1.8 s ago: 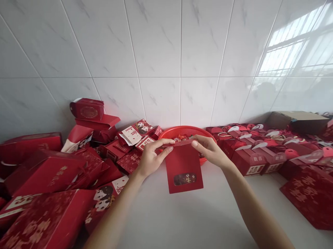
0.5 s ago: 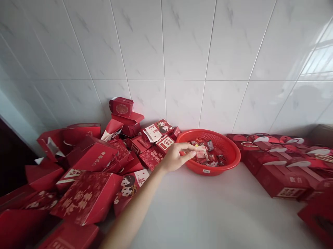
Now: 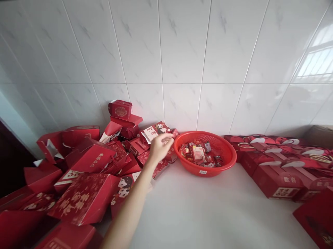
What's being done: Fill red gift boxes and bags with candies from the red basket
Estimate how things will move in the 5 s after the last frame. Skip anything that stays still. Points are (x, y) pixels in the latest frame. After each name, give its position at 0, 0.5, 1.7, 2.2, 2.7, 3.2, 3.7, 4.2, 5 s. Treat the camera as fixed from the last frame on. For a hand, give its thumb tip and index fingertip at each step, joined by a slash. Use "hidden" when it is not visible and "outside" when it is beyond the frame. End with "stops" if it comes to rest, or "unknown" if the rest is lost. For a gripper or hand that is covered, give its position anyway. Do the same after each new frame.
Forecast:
red and white cartoon couple gift bag: (156, 131) (156, 130) (201, 193) stops
left hand: (170, 139)/(172, 137) (148, 138)/(147, 134) (194, 168)/(199, 168) (195, 166)/(196, 162) unknown

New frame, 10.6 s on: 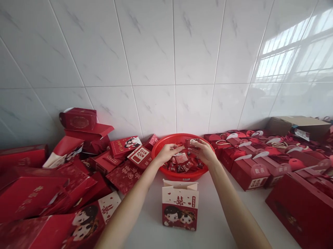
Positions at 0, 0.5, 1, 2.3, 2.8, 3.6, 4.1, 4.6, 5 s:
bunch of red wrapped candies: (193, 143) (187, 143) (198, 137) (197, 182) (195, 192) (194, 163) (184, 165) (179, 176) hidden
left hand: (185, 146)/(180, 151) (177, 147)/(176, 154) (186, 183)/(177, 181) (182, 163)/(177, 165) (185, 173)/(180, 177) (179, 180)/(178, 183) (178, 201)/(183, 175) (178, 200)/(181, 178) (178, 200)/(180, 178)
right hand: (190, 142)/(193, 141) (185, 143)/(189, 141) (197, 137)/(201, 134) (197, 181)/(190, 173) (193, 198)/(180, 195) (195, 165)/(193, 156) (184, 166)/(182, 158) (177, 180)/(179, 174) (173, 178)/(184, 171)

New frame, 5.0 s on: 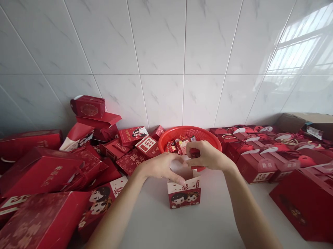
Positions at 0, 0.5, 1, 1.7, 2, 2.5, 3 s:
red and white cartoon couple gift bag: (184, 190) (184, 190) (185, 168) (186, 164) (188, 165) (191, 170) (257, 190)
left hand: (186, 186)/(188, 166) (185, 183)/(191, 167) (174, 153)/(182, 145) (176, 145)/(178, 140) (180, 150)/(181, 146) (181, 148)/(182, 139) (194, 162)/(197, 158)
right hand: (182, 165)/(192, 159) (184, 162)/(183, 160) (189, 155)/(184, 144) (194, 134)/(193, 145) (188, 139)/(193, 148) (197, 145)/(204, 152) (281, 181)/(275, 187)

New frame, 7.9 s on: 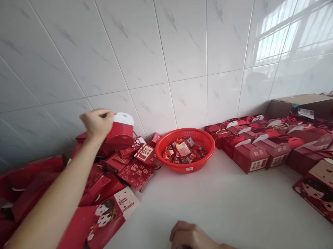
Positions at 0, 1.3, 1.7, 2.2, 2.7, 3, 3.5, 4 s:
small red gift box with cord handle: (120, 131) (189, 223) (187, 192) (184, 198) (185, 203) (187, 203) (185, 195) (183, 189)
left hand: (113, 113)/(118, 114) (196, 198)/(204, 200) (176, 190)/(186, 181) (172, 171)/(179, 170) (171, 204)/(178, 178) (166, 217)/(174, 183) (170, 192)/(170, 176) (173, 153)/(176, 151)
right hand: outside (200, 186)/(210, 196) (191, 171)/(200, 177) (186, 189)/(186, 192) (191, 213)/(192, 210) (194, 219)/(188, 187) (197, 165)/(198, 165) (192, 141)/(191, 144)

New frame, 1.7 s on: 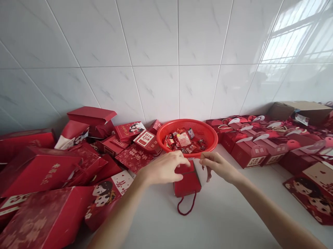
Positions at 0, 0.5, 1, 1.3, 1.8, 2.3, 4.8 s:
small red gift box with cord handle: (187, 180) (184, 185) (186, 189) (186, 190) (185, 182) (184, 177) (184, 177)
left hand: (179, 177)/(189, 170) (176, 158)/(182, 158) (175, 190)/(180, 166) (168, 201)/(175, 170) (173, 178)/(172, 163) (175, 141)/(177, 140) (195, 128)/(192, 127)
right hand: (197, 160)/(204, 166) (189, 176)/(188, 179) (196, 200)/(194, 196) (195, 204)/(189, 175) (203, 155)/(202, 155) (195, 132)/(194, 135) (199, 125)/(198, 125)

